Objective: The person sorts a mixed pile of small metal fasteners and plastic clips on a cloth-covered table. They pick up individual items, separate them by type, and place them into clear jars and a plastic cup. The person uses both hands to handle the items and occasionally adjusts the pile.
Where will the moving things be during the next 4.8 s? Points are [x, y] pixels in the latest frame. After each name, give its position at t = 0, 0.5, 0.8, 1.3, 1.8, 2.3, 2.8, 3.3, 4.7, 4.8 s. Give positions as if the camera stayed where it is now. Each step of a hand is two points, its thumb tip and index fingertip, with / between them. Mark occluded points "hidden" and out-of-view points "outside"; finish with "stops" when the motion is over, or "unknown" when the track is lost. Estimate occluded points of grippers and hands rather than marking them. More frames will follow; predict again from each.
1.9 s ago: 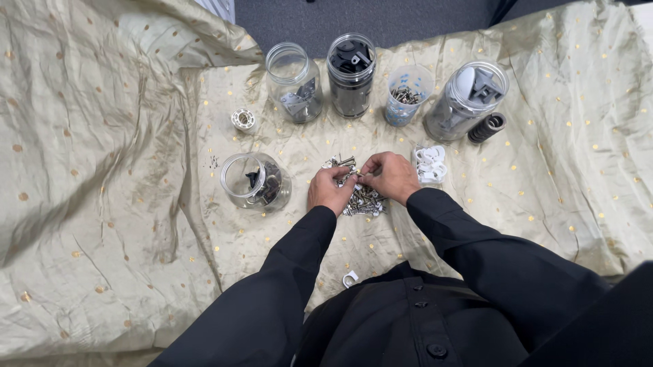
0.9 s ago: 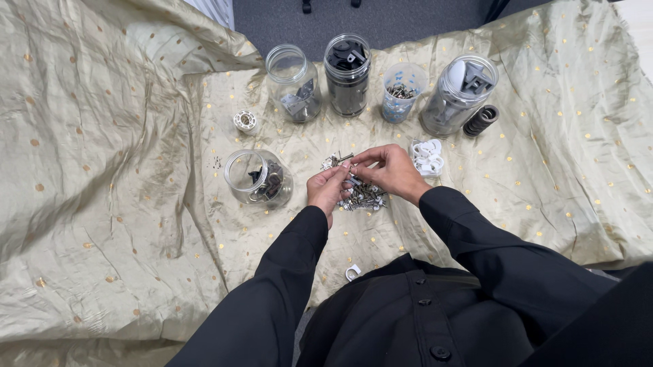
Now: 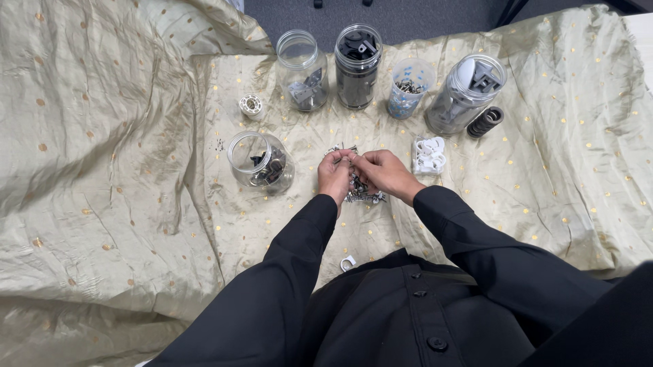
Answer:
metal screw: [349, 158] [356, 158] [354, 161] [362, 161] [370, 157] [391, 121] [414, 87] hidden hidden hidden
left hand: [347, 158]/[352, 154] [348, 153]/[357, 169] [351, 153]/[361, 170] [355, 206]/[328, 177] [364, 238]/[321, 183] [366, 239]/[317, 182] unknown
right hand: [352, 157]/[359, 176] [355, 166]/[361, 160] [356, 167]/[360, 160] [364, 167]/[363, 158] [374, 153]/[370, 154] [395, 127]/[390, 122] [422, 86]/[413, 99] [418, 95]/[405, 102] [368, 204]/[377, 159] [366, 200]/[373, 158]

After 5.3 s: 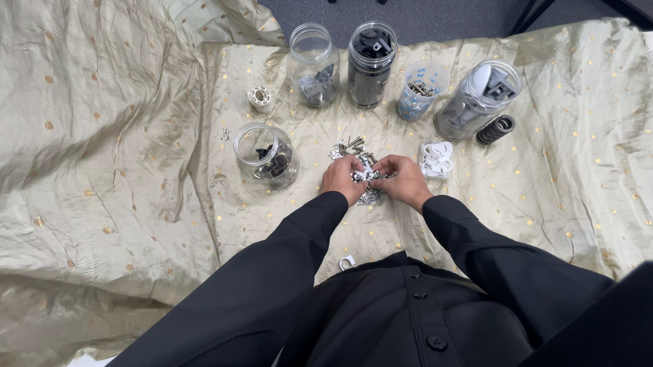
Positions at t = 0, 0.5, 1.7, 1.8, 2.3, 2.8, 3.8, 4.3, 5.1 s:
metal screw: hidden hidden [367, 171] [367, 171] [364, 161] [371, 150] [417, 88] hidden hidden
left hand: [365, 184]/[358, 170] [352, 165]/[357, 153] [364, 180]/[362, 171] [365, 180]/[363, 171] [361, 161]/[361, 161] [364, 149]/[366, 148] [346, 156]/[349, 153] [346, 155]/[345, 151] [357, 139]/[357, 134]
right hand: [373, 185]/[376, 169] [394, 167]/[386, 149] [372, 173]/[380, 173] [373, 174]/[379, 173] [366, 167]/[368, 159] [376, 144]/[372, 161] [424, 87]/[418, 89] [406, 122]/[400, 122] [375, 149]/[376, 138]

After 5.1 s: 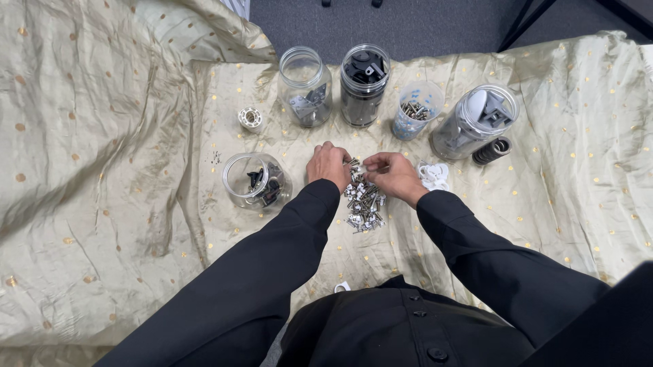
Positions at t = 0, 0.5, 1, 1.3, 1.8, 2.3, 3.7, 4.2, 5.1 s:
metal screw: hidden [357, 165] [360, 178] [360, 178] [358, 181] [359, 183] [358, 192] stops
left hand: [348, 168]/[348, 162] [355, 170]/[351, 168] [358, 186]/[357, 181] [357, 189]/[356, 179] [355, 178]/[354, 174] [348, 183]/[355, 180] [357, 192]/[354, 190] [356, 193]/[354, 186] [356, 195]/[361, 193]
right hand: [367, 178]/[367, 166] [358, 171]/[361, 161] [364, 180]/[362, 176] [366, 182]/[363, 175] [364, 186]/[361, 184] [366, 182]/[358, 193] [353, 198]/[356, 193] [353, 200]/[357, 193] [359, 191]/[358, 181]

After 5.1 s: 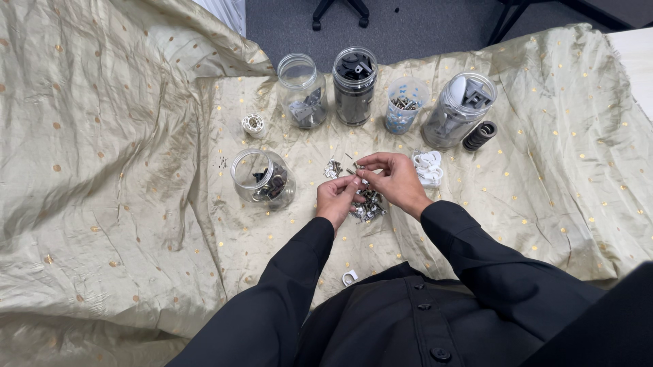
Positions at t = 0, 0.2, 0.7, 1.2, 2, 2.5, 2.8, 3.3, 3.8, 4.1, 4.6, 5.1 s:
metal screw: [356, 173] [355, 172] [351, 173] [368, 183] [378, 155] [406, 99] [404, 94] hidden hidden hidden hidden hidden
left hand: [358, 180]/[362, 179] [363, 184]/[363, 183] [361, 193]/[346, 180] [357, 209]/[327, 180] [355, 193]/[341, 178] [353, 196]/[341, 176] [353, 196]/[340, 177] [354, 196]/[342, 183] [365, 222]/[350, 194] [355, 216]/[350, 204] [359, 214]/[351, 207] [353, 212]/[348, 206]
right hand: [360, 173]/[359, 164] [361, 171]/[356, 164] [356, 176]/[359, 174] [369, 186]/[376, 190] [375, 158]/[372, 152] [408, 97]/[412, 102] [406, 96]/[409, 95] [393, 135]/[394, 127] [377, 226]/[383, 180] [376, 214]/[382, 185] [379, 208]/[381, 190] [378, 208]/[383, 199]

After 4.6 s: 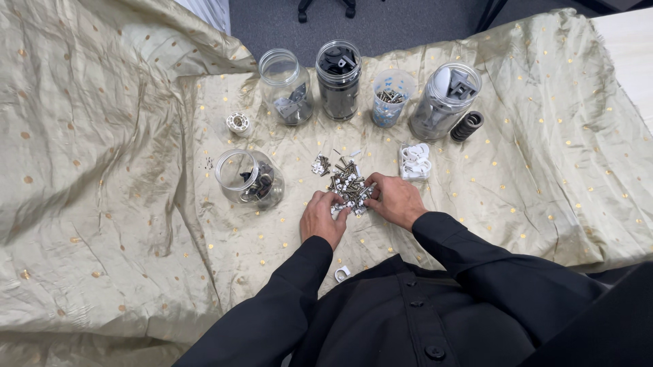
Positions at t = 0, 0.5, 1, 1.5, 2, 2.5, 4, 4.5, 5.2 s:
left hand: [347, 210]/[339, 204] [342, 208]/[336, 203] [339, 207]/[338, 198] [335, 210]/[335, 204] [349, 200]/[339, 184] [346, 197]/[340, 192] [361, 180]/[355, 182] [361, 195]/[330, 169] [350, 208]/[323, 177]
right hand: [367, 203]/[369, 185] [366, 203]/[371, 194] [370, 195]/[373, 189] [360, 197]/[371, 197] [363, 203]/[368, 179] [362, 201]/[363, 182] [357, 169]/[361, 175] [360, 180]/[357, 178] [362, 174]/[362, 165]

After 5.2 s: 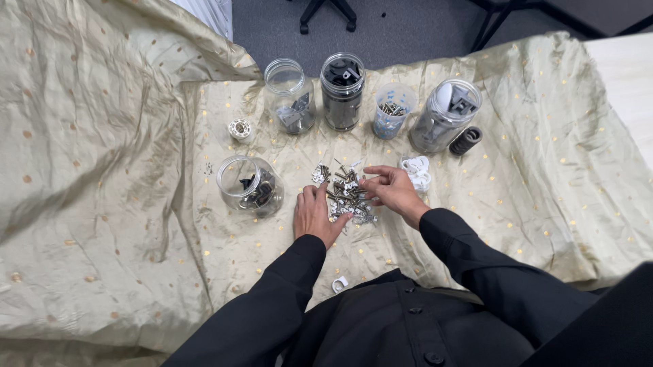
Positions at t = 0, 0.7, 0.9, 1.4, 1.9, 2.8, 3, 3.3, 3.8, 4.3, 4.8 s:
dark metal screw: [360, 180] [361, 181] [360, 183] [360, 181] [361, 181] [364, 171] [364, 169] [367, 164] [370, 165] [360, 172] hidden
left hand: [350, 216]/[324, 184] [345, 204]/[338, 201] [343, 202]/[337, 201] [332, 186]/[326, 200] [327, 186]/[323, 198] [325, 192]/[311, 200] [332, 197]/[321, 205] [324, 192]/[320, 204] [321, 193]/[320, 207] [315, 199]/[315, 203] [316, 201]/[314, 202]
right hand: [362, 183]/[363, 173] [366, 184]/[362, 182] [364, 185]/[360, 185] [362, 182]/[360, 184] [362, 183]/[359, 185] [371, 170]/[363, 174] [372, 169]/[362, 166] [374, 169]/[364, 165] [375, 164]/[364, 173] [369, 175]/[358, 171] [370, 176]/[368, 172]

